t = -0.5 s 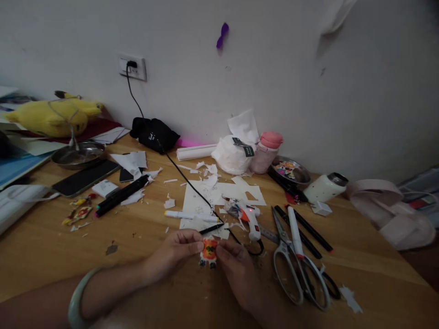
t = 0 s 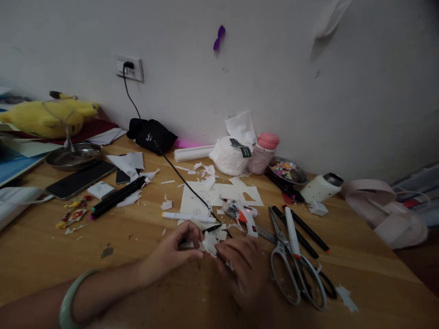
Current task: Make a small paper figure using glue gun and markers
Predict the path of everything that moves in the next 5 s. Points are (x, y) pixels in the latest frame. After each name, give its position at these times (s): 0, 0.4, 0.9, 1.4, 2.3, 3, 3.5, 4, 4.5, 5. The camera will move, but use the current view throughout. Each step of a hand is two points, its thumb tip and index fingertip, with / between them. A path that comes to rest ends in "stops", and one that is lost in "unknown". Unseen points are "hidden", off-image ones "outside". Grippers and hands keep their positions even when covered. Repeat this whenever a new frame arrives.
small orange and white paper figure: (209, 244) (207, 247) (208, 248) (207, 250) (203, 240) (191, 220) stops
white and orange hot glue gun: (246, 215) (246, 215) (246, 215) (246, 215) (245, 212) (256, 198) (241, 217) (239, 221) (236, 222) (234, 223)
left hand: (203, 254)/(199, 241) (205, 257)/(203, 239) (203, 259)/(204, 245) (203, 263)/(204, 242) (199, 241)/(201, 237) (191, 219)/(188, 215) stops
right hand: (220, 256)/(217, 250) (213, 259)/(213, 253) (211, 261)/(211, 251) (211, 262)/(215, 250) (240, 226)/(243, 228) (256, 215)/(251, 218) (233, 234)/(243, 228) (235, 236)/(241, 228) (236, 237)/(240, 228) (239, 238)/(238, 231)

